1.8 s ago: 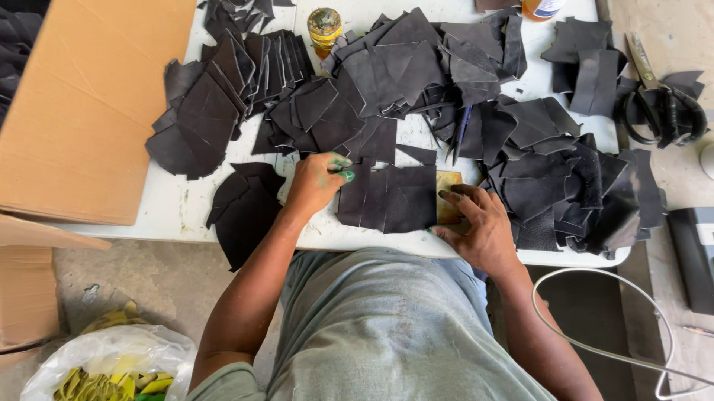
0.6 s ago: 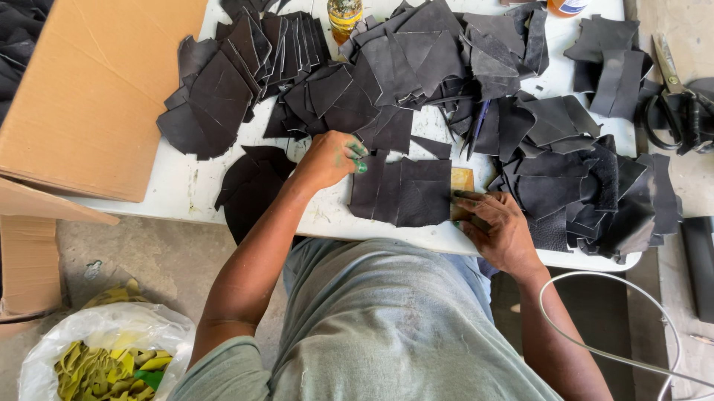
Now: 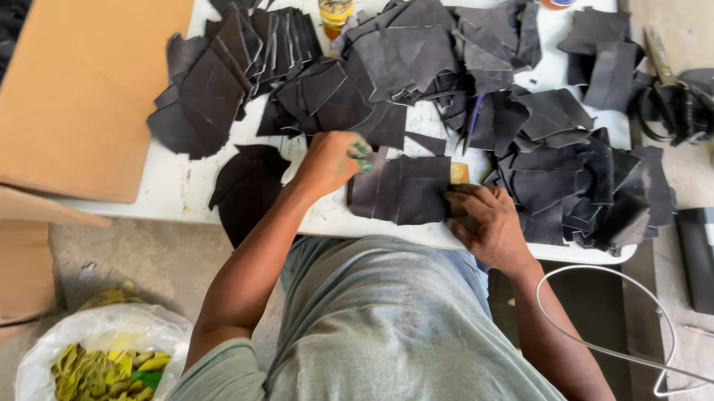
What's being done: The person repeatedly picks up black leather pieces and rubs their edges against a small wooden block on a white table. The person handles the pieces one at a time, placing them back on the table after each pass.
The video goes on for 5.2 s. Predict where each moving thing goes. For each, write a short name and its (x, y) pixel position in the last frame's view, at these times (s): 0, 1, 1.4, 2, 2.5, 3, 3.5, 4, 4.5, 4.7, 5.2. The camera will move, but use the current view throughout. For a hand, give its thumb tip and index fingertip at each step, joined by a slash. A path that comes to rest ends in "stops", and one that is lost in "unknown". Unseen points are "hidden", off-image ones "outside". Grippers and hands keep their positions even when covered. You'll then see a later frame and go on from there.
rectangular black leather patchwork panel: (399, 188) (397, 186) (390, 188) (395, 185) (379, 183) stops
left hand: (362, 164)/(364, 150) (355, 164)/(354, 150) (349, 166)/(348, 151) (351, 167)/(346, 155) (420, 196)/(428, 174) (417, 207)/(423, 183) (419, 203)/(423, 181) stops
right hand: (452, 226)/(448, 197) (457, 219)/(448, 201) (454, 220)/(446, 197) (444, 217)/(437, 191) (446, 223)/(441, 197) (485, 223)/(483, 207) (498, 213)/(493, 207) (536, 113)/(546, 95) (516, 122)/(539, 100) (501, 119)/(509, 102) (546, 143)/(539, 131)

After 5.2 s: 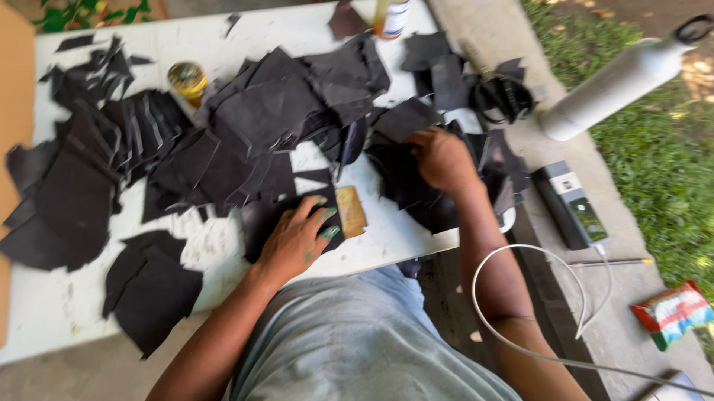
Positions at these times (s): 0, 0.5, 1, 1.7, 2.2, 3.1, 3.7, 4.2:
large black-handled scissors: (496, 87) (496, 87) (496, 87) (494, 88) (518, 88) (491, 77) stops
irregular black leather scrap: (509, 72) (509, 72) (509, 72) (509, 72) (492, 99) (470, 95) stops
right hand: (414, 152)/(406, 144) (416, 166)/(409, 146) (439, 154)/(430, 138) (488, 123)/(514, 96) (522, 88)/(518, 86) (492, 96)/(500, 79) (498, 106)/(501, 83) (495, 89)/(501, 63)

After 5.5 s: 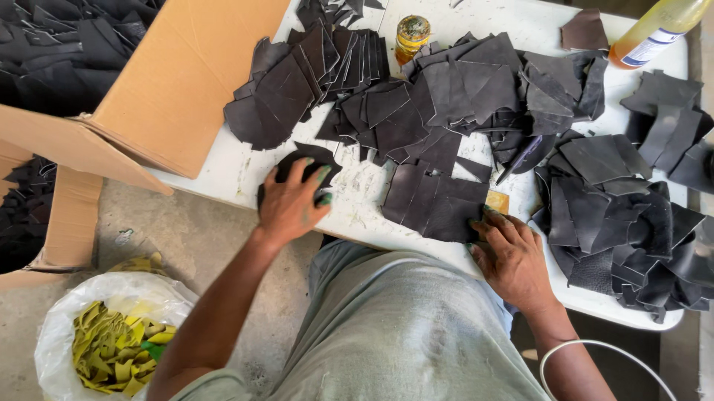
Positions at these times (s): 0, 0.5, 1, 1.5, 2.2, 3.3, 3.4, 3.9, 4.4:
rectangular black leather patchwork panel: (435, 203) (435, 203) (444, 206) (365, 177) (329, 192) (324, 188) stops
rounded black leather patchwork panel: (297, 182) (297, 178) (331, 158) stops
jagged black leather patchwork panel: (469, 91) (469, 91) (469, 91) (469, 91) (452, 88) (474, 202) (471, 208) (450, 208) (442, 207)
left hand: (328, 201)/(321, 167) (325, 185)/(321, 150) (418, 203)/(402, 173) (329, 174)/(323, 159) (298, 187)/(285, 168) (407, 198)/(410, 183) (408, 189)/(411, 173) (408, 183)/(406, 166) (401, 193)/(402, 168)
right hand: (474, 249)/(477, 222) (479, 251)/(479, 224) (483, 251)/(489, 221) (483, 243)/(490, 216) (460, 127)/(474, 86) (508, 218)/(515, 195) (502, 225)/(507, 203) (493, 223)/(509, 200) (490, 261)/(518, 209)

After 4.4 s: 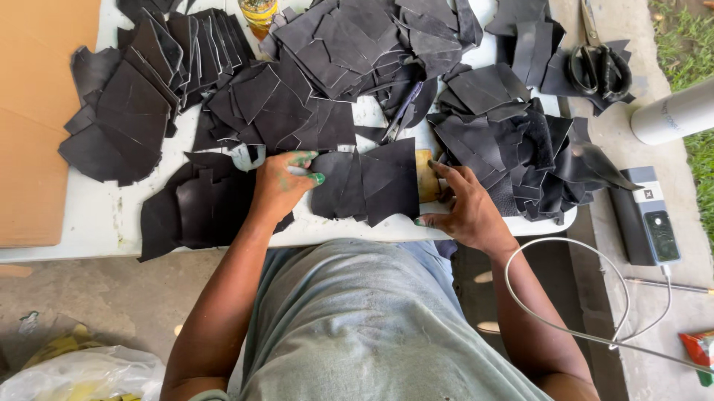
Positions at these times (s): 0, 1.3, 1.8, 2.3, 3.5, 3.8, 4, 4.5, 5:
jagged black leather patchwork panel: (365, 183) (378, 189) (353, 189) stops
left hand: (321, 181)/(314, 154) (329, 170)/(325, 159) (305, 177)/(301, 164) (309, 180)/(299, 160) (311, 183)/(301, 164) (315, 183)/(302, 161) (361, 195)/(360, 172) (376, 208)/(388, 182) (364, 185)/(368, 162)
right hand: (424, 224)/(435, 165) (417, 239)/(428, 169) (417, 237)/(424, 176) (404, 225)/(413, 190) (420, 222)/(416, 198) (430, 226)/(416, 192) (428, 228)/(413, 192) (415, 232)/(415, 200) (413, 239)/(415, 208)

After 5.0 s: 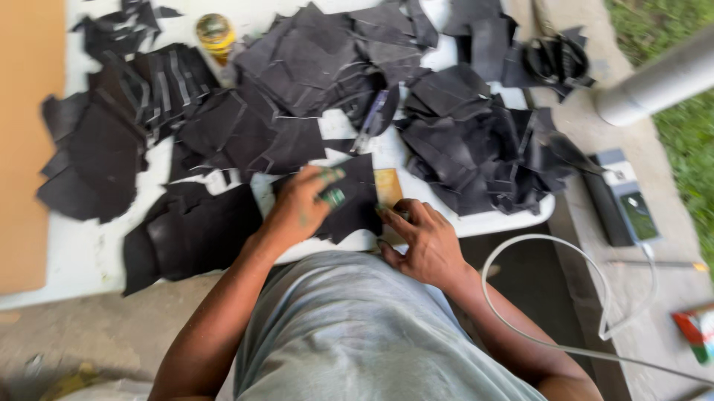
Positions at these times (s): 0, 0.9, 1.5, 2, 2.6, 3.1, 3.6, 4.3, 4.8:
narrow black leather strip: hidden hidden hidden (469, 51) (400, 199) (396, 197) (386, 192) (401, 184) (425, 181)
wide black leather strip: (488, 49) (488, 49) (488, 49) (483, 54) (413, 195) (408, 194) (394, 190) (412, 181) (436, 176)
left hand: (334, 196)/(335, 172) (294, 192)/(289, 178) (349, 203)/(359, 186) (357, 213)/(362, 195) (357, 215)/(366, 199) (359, 217)/(372, 199) (363, 236)/(377, 208) (373, 214)/(382, 178) (413, 168)/(411, 164)
right hand: (389, 244)/(386, 213) (394, 233)/(393, 216) (393, 248)/(386, 225) (472, 62)/(451, 66) (422, 183)/(430, 169) (407, 183)/(419, 166) (407, 226)/(401, 200) (413, 175)/(422, 143) (436, 124)/(441, 135)

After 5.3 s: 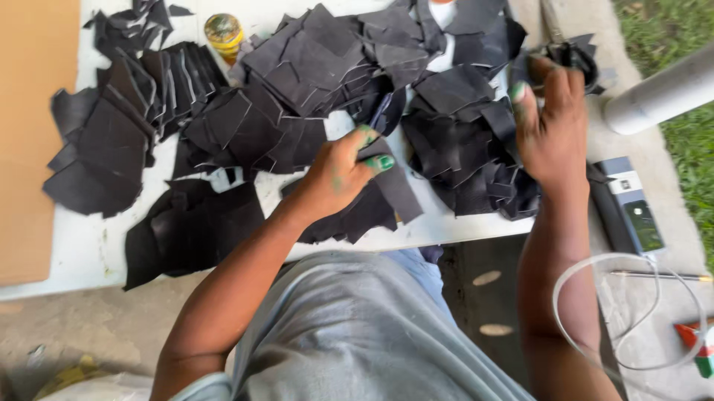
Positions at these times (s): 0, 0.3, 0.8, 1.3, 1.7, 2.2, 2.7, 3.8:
jagged black leather patchwork panel: (344, 212) (344, 212) (334, 196) (333, 196) (340, 191) stops
narrow black leather strip: (393, 180) (412, 194) (408, 208) (435, 195) (431, 181) (401, 185) (400, 185) (404, 171)
left hand: (390, 153)/(380, 131) (339, 165)/(332, 139) (309, 178)/(304, 172) (306, 179)/(301, 169) (340, 181)/(331, 164) (380, 216)/(381, 180) (375, 219)/(385, 188) (380, 219)/(378, 179)
right hand: (504, 96)/(517, 75) (417, 203)/(413, 183) (407, 221)/(412, 210) (429, 196)/(431, 190) (440, 187)/(438, 176) (410, 184)/(417, 172) (412, 239)/(410, 217) (405, 153)/(401, 140)

